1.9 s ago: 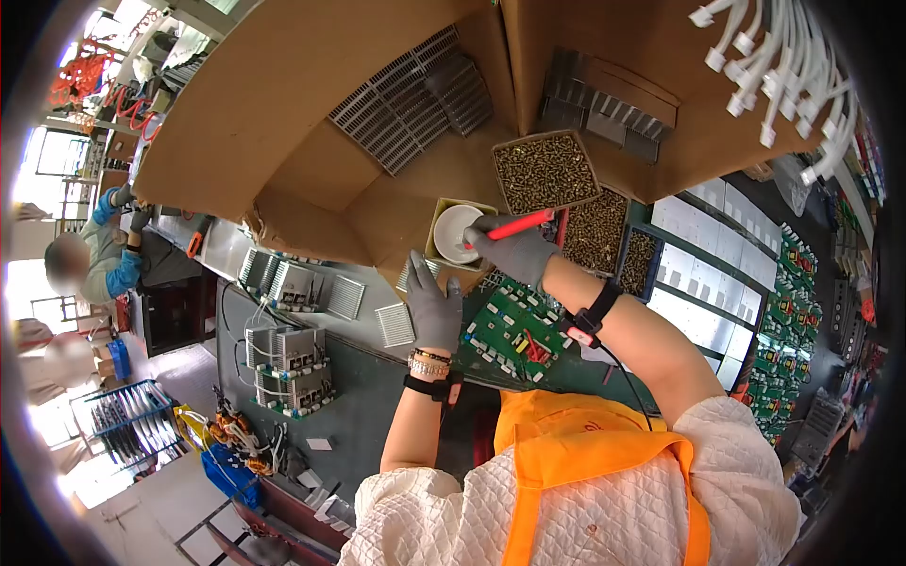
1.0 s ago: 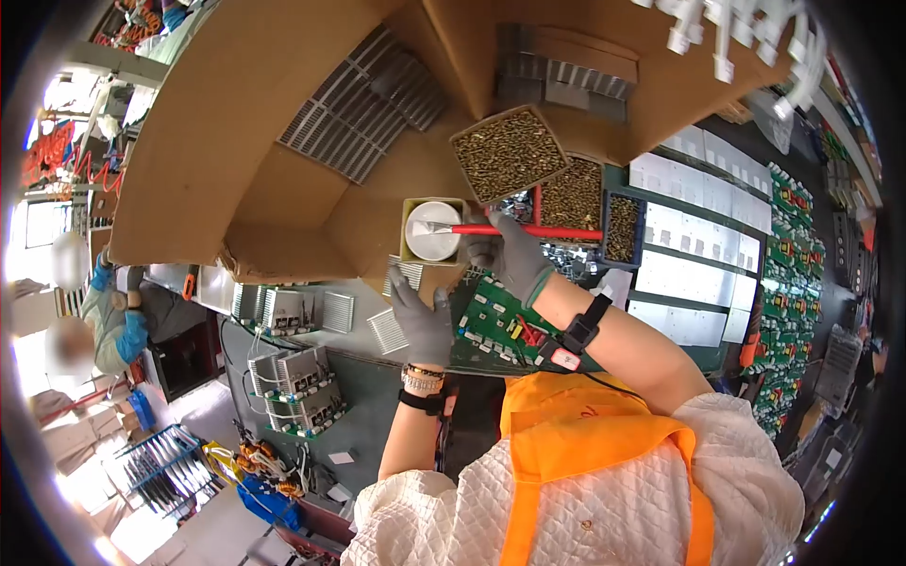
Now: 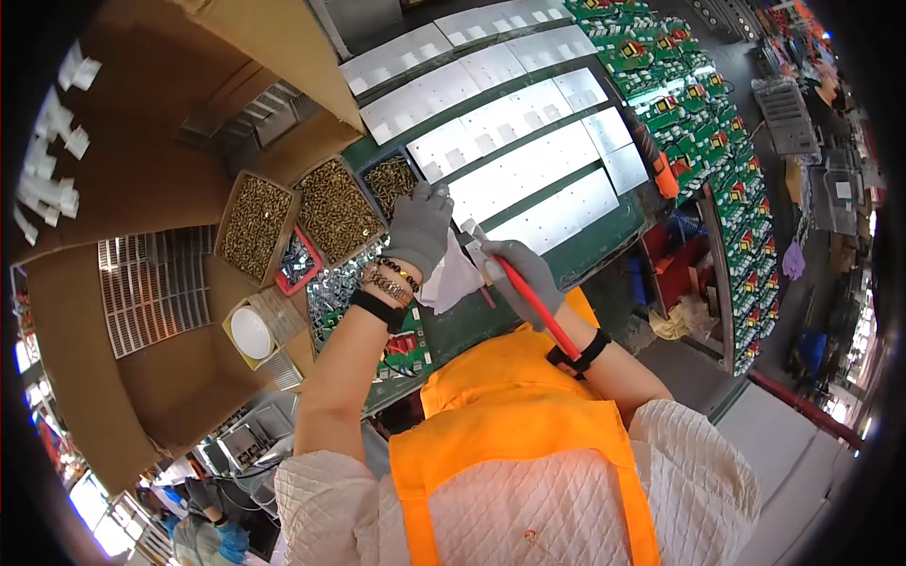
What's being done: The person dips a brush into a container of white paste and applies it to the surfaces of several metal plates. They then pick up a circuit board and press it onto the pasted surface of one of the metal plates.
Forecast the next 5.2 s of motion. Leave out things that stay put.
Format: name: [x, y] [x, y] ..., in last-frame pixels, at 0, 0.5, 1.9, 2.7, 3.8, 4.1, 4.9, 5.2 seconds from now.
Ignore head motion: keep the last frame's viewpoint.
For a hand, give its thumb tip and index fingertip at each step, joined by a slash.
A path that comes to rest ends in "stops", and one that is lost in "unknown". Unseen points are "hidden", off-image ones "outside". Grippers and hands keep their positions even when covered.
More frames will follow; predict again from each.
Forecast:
red-handled brush: [524, 290] [512, 284] [522, 290] [517, 282] [545, 283] [541, 269] [539, 272] [546, 275]
right hand: [491, 262]/[485, 248] [480, 257]/[479, 243] [488, 265]/[488, 251] [481, 253]/[482, 239] [514, 255]/[508, 242] [513, 236]/[506, 222] [510, 236]/[505, 223] [518, 241]/[513, 229]

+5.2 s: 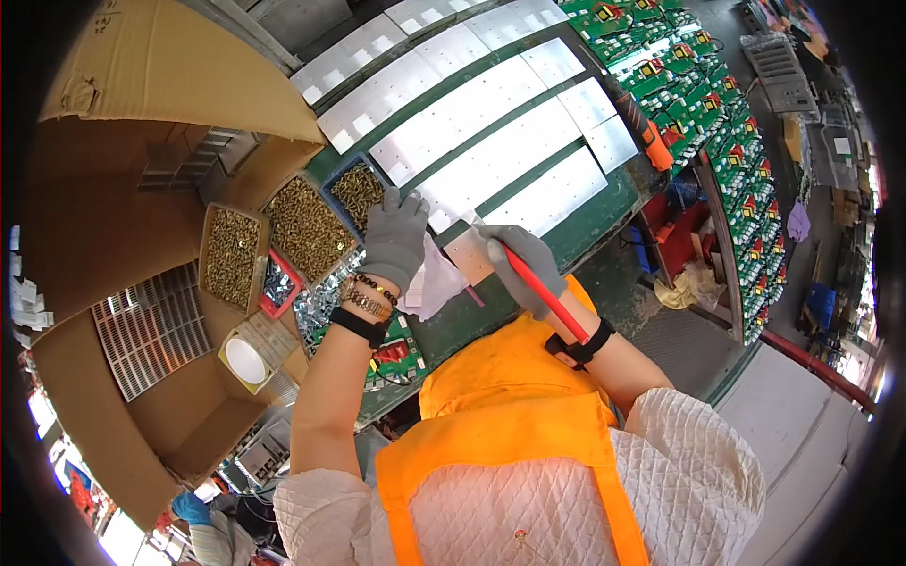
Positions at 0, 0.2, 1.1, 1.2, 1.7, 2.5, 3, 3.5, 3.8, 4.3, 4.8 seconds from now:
red-handled brush: [528, 277] [516, 266] [552, 257] [551, 253] [550, 244] [559, 255] [572, 255] [571, 229] [574, 231] [584, 239] [585, 237]
left hand: [413, 225]/[424, 205] [414, 226]/[424, 204] [438, 201]/[454, 178] [446, 194]/[462, 171] [452, 193]/[465, 167] [455, 192]/[465, 168] [454, 191]/[471, 166] stops
right hand: [493, 244]/[487, 230] [482, 233]/[476, 220] [523, 227]/[516, 210] [521, 223]/[514, 205] [519, 211]/[513, 195] [528, 221]/[522, 205] [540, 223]/[532, 204] [542, 194]/[534, 180] [547, 199]/[539, 185] [553, 206]/[547, 191] [556, 205]/[549, 190]

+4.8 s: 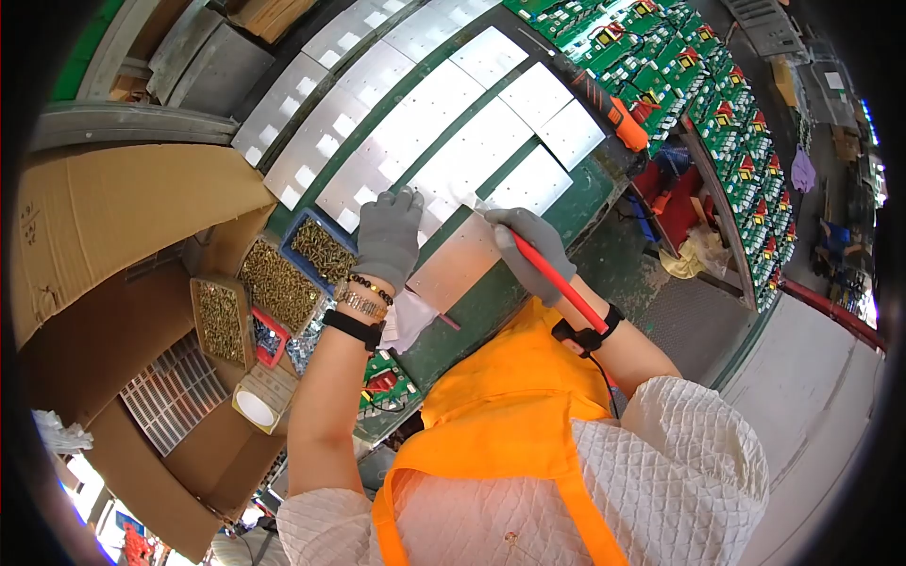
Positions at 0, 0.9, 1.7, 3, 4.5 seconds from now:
red-handled brush: [538, 262] [558, 225] [561, 225] [593, 202] [586, 206]
left hand: [404, 224]/[417, 194] [441, 181]/[458, 152] [450, 174]/[459, 150] stops
right hand: [501, 232]/[491, 216] [519, 190]/[510, 174] [526, 193]/[517, 179] [556, 169]/[547, 156] [548, 170]/[540, 154]

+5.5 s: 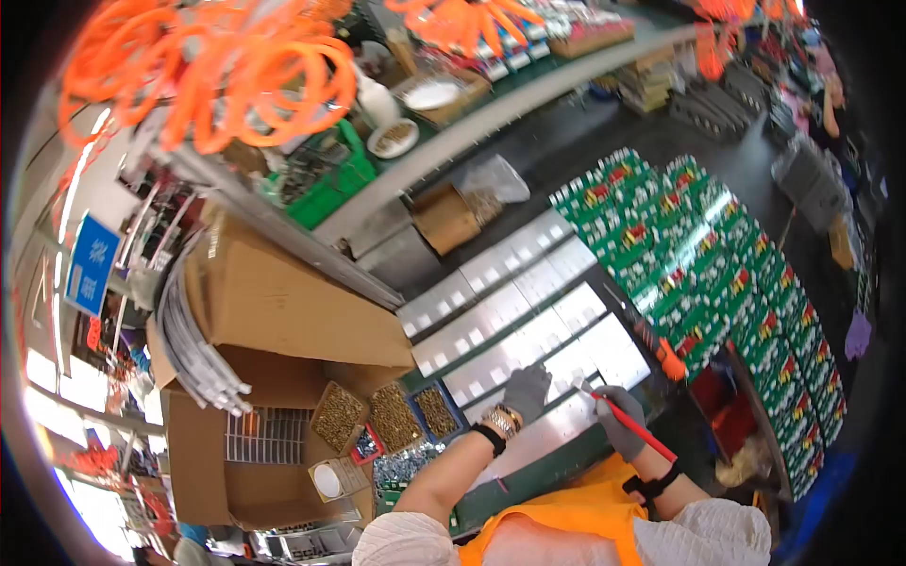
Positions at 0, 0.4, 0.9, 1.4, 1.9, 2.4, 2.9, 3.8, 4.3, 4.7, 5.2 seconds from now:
red-handled brush: [627, 420] [554, 436] [354, 494] [322, 467] [326, 455] [339, 455] [437, 439] [697, 383] [706, 371] stops
left hand: [537, 394]/[546, 381] [462, 476]/[459, 452] [368, 527]/[343, 522] [350, 497]/[317, 487] [344, 497]/[313, 488] [346, 499]/[314, 490] [369, 505]/[338, 498] [629, 395]/[641, 369] [638, 390]/[645, 360] [629, 371]/[625, 350] [643, 384]/[624, 355]
right hand: [602, 405]/[599, 396] [524, 434]/[514, 432] [337, 497]/[339, 496] [311, 479]/[320, 479] [317, 477]/[328, 476] [328, 451]/[332, 462] [414, 436]/[407, 441] [689, 367]/[680, 360] [700, 354]/[689, 346] stops

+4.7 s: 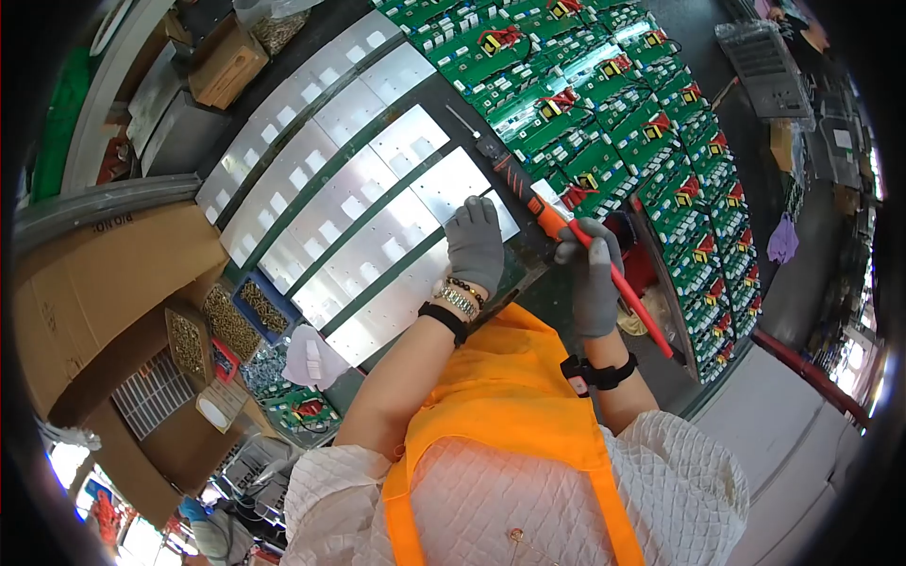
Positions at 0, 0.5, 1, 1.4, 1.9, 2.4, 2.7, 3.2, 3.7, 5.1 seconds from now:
red-handled brush: [606, 265] [612, 267] [604, 263] [525, 282] [497, 276] [492, 275] [493, 278] [502, 286] [509, 293] [518, 256]
left hand: [490, 229]/[484, 199] [511, 247]/[482, 206] [516, 226]/[496, 176] [419, 207]/[435, 189] [420, 200]/[436, 189] [421, 201]/[436, 190] [422, 198]/[439, 185] [422, 196]/[439, 187] [422, 195]/[438, 185] [430, 189]/[443, 182]
right hand: [597, 240]/[579, 222] [605, 241]/[586, 223] [597, 237]/[578, 217] [486, 250]/[481, 238] [459, 245]/[456, 230] [457, 241]/[453, 228] [456, 244]/[453, 231] [467, 252]/[464, 239] [473, 256]/[470, 243] [482, 221]/[478, 207]

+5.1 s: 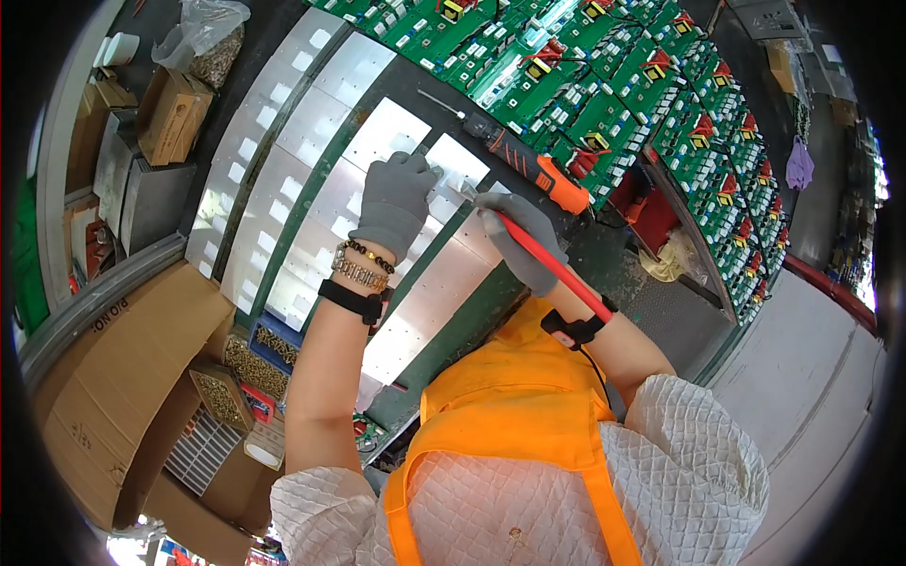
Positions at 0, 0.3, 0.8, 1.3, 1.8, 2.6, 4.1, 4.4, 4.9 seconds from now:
red-handled brush: [537, 250] [538, 252] [548, 262] [553, 263] [556, 263] [582, 298] [586, 307] [578, 327] [558, 325]
left hand: [422, 189]/[435, 177] [422, 186]/[437, 174] [422, 185]/[438, 175] [423, 185]/[438, 176] [421, 187]/[439, 175] [466, 269]/[486, 243] [466, 270]/[489, 244] [450, 277]/[473, 249] [449, 277]/[470, 249]
right hand: [487, 218]/[480, 202] [490, 221]/[484, 205] [502, 229]/[496, 216] [508, 231]/[499, 218] [512, 230]/[504, 216] [547, 273]/[539, 260] [553, 277]/[547, 263] [539, 301]/[532, 289] [522, 299]/[517, 285]

